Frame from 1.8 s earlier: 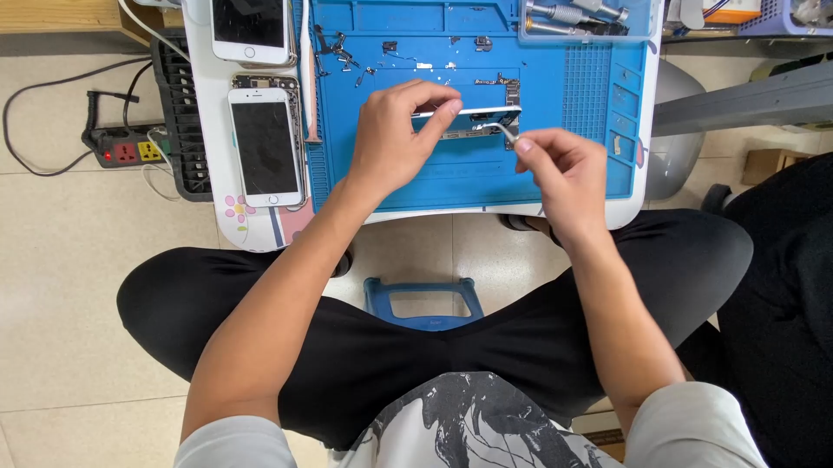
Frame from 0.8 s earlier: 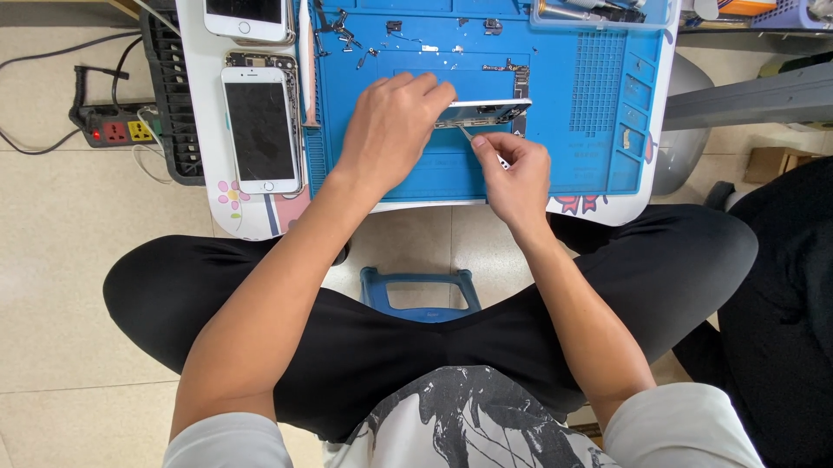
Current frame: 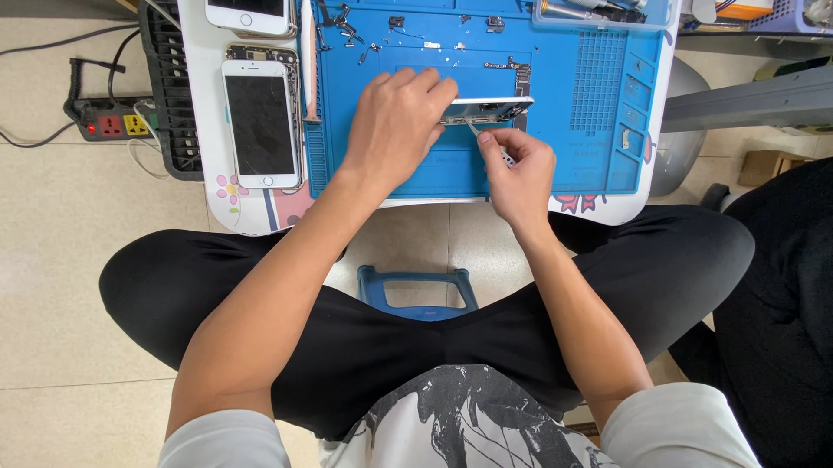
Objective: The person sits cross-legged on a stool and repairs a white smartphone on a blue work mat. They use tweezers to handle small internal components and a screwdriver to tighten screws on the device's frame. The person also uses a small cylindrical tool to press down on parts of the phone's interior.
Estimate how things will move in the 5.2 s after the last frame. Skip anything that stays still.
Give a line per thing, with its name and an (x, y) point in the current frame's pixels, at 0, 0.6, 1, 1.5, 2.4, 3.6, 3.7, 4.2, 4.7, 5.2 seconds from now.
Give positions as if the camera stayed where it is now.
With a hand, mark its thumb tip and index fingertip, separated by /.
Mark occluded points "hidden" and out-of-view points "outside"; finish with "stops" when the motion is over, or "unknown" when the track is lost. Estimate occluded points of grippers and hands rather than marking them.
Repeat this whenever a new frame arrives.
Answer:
curved metal tweezers: (498, 149) (494, 150) (492, 153) (490, 153) stops
left hand: (436, 128)/(439, 106) (437, 124)/(441, 105) (437, 121)/(440, 107) (439, 121)/(440, 107) (426, 117)/(443, 104) (423, 115)/(444, 104) (425, 112)/(445, 101) (420, 110)/(443, 103) stops
right hand: (485, 135)/(476, 139) (481, 140)/(477, 142) (480, 145)/(474, 143) (478, 143)/(474, 143) (477, 145)/(473, 144) (473, 145)/(470, 142) stops

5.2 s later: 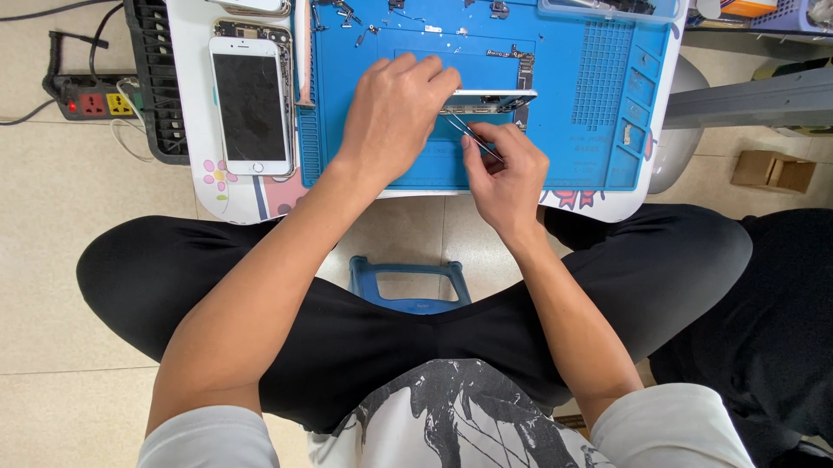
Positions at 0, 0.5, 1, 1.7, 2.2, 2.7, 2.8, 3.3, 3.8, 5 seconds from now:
opened white smartphone: (476, 101) (475, 100) (478, 102) (480, 104) (494, 120) (474, 110) (475, 105) (473, 105) (467, 105) (478, 99)
curved metal tweezers: (484, 147) (547, 134) (538, 171) (598, 209) (553, 183) (544, 95) (539, 98) (538, 98) (523, 106) outside
left hand: (415, 97)/(440, 95) (419, 95)/(443, 92) (432, 110)/(452, 93) (432, 115)/(457, 95) (422, 119)/(446, 98) (432, 123)/(449, 97) (434, 121)/(449, 93) (473, 120)/(469, 88) (447, 68)/(440, 76) (437, 85)/(457, 97)
right hand: (468, 136)/(467, 131) (551, 153)/(524, 152) (539, 154)/(534, 150) (584, 194)/(577, 182) (533, 172)/(528, 155) (519, 83)/(520, 85) (517, 88)/(519, 93) (513, 82)/(512, 85) (510, 82)/(509, 80) outside

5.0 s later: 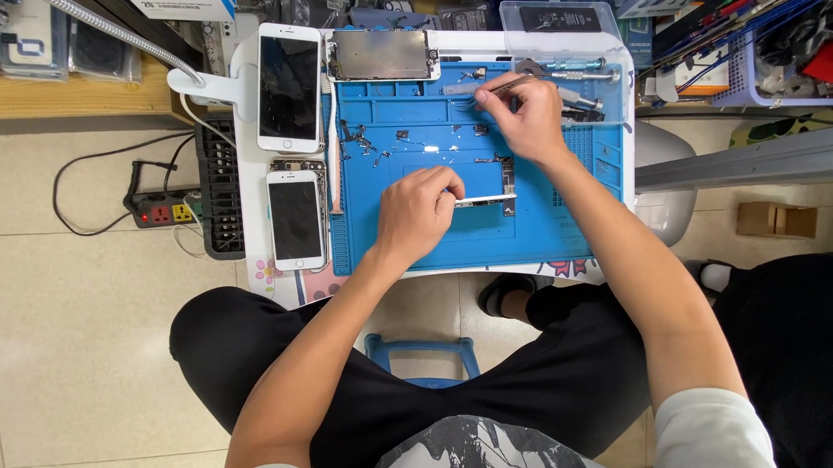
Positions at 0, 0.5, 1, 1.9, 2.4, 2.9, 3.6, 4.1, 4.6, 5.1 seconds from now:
curved metal tweezers: (502, 88) (495, 91) (498, 88) (495, 90) (495, 89) (508, 94) (544, 156) (533, 155) (558, 163) (724, 284)
left hand: (439, 193)/(456, 200) (440, 194)/(456, 201) (440, 193)/(455, 199) (439, 192)/(453, 199) (444, 182)/(460, 190) (455, 171)/(468, 166) (468, 173)/(471, 164) (467, 179)/(475, 174) (470, 178)/(478, 178) (466, 177)/(471, 175)
right hand: (478, 90)/(483, 112) (477, 91)/(485, 118) (476, 90)/(495, 124) (476, 90)/(481, 117) (474, 91)/(482, 119) (486, 97)/(486, 116) (531, 155)/(513, 169) (517, 152)/(502, 168) (543, 158)/(523, 171) (712, 269)/(698, 263)

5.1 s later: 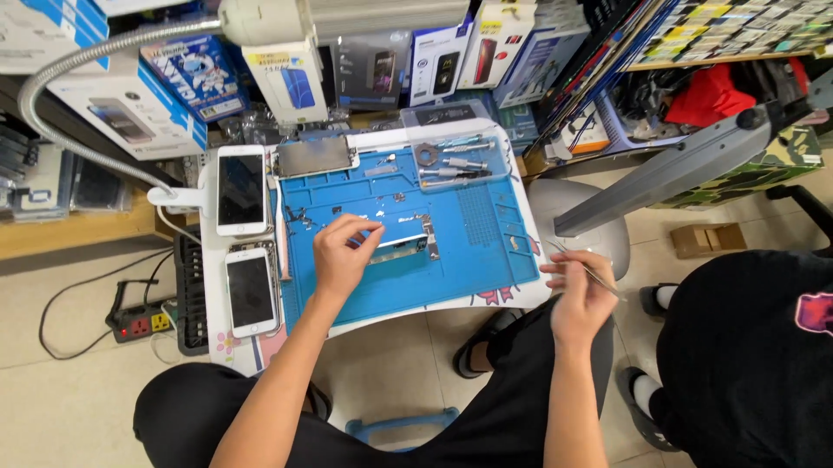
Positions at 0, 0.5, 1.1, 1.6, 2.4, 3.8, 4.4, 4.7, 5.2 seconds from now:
curved metal tweezers: (588, 270) (595, 274) (585, 290) (560, 289) (426, 215) (425, 230) stops
right hand: (577, 261)/(565, 258) (611, 270)/(587, 251) (556, 276)/(557, 272) (530, 278)/(532, 266) (401, 216)/(399, 217) (400, 230)/(394, 226) (398, 233)/(395, 230) stops

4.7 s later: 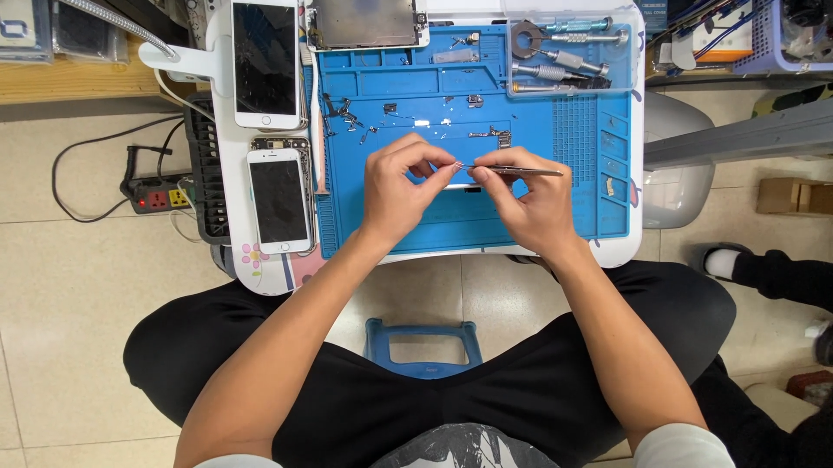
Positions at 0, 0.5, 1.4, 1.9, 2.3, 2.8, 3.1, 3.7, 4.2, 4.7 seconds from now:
curved metal tweezers: (514, 170) (512, 174) (510, 172) (513, 170) (518, 168) (517, 165) (514, 167) (532, 212) (487, 208) (481, 205)
tiny metal phone part: (462, 165) (459, 168) (456, 166) (458, 168) (459, 167) (460, 166) (459, 168) (472, 200) hidden hidden
left hand: (452, 163)/(455, 161) (453, 163)/(456, 161) (450, 164)/(455, 160) (451, 167)/(456, 163) (452, 166)/(455, 163) (453, 167)/(456, 163) (452, 166)/(456, 162) (452, 153)/(450, 145) (451, 149)/(451, 154) (449, 148)/(451, 156)
right hand: (479, 164)/(473, 164) (475, 168)/(472, 168) (474, 163)/(467, 167) (474, 162)/(470, 165) (479, 161)/(476, 162) (479, 159)/(475, 162) (479, 160)/(473, 163) (492, 200)/(488, 200) (460, 198)/(457, 196) (456, 196)/(455, 198)

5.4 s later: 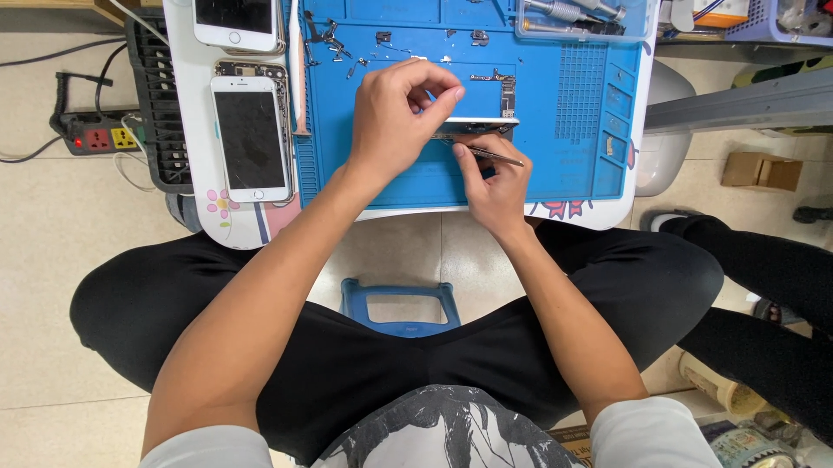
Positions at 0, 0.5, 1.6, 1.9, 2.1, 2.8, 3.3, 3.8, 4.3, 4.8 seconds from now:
opened white smartphone: (463, 127) (462, 129) (461, 129) (459, 128) (460, 128) (461, 126) (462, 127) (462, 126) (455, 125) (442, 130)
curved metal tweezers: (487, 153) (485, 154) (517, 162) (555, 142) (606, 131) (547, 147) (551, 150) (551, 150) (551, 150) hidden
gray precision screwdriver: hidden hidden hidden hidden hidden hidden outside outside (526, 100) (467, 108)
left hand: (457, 89)/(458, 97) (457, 89)/(458, 98) (474, 128)/(448, 119) (423, 140)/(439, 117) (406, 121)/(430, 121) (408, 117)/(430, 123) (414, 118)/(433, 119) (410, 118)/(433, 120) (415, 126)/(433, 117) (419, 129)/(429, 114)
right hand: (460, 145)/(457, 147) (458, 145)/(454, 147) (504, 127)/(499, 123) (507, 165)/(554, 91) (609, 116)/(622, 76) (546, 134)/(553, 133) outside/(613, 5) outside (538, 77)/(538, 85) (455, 103)/(463, 107)

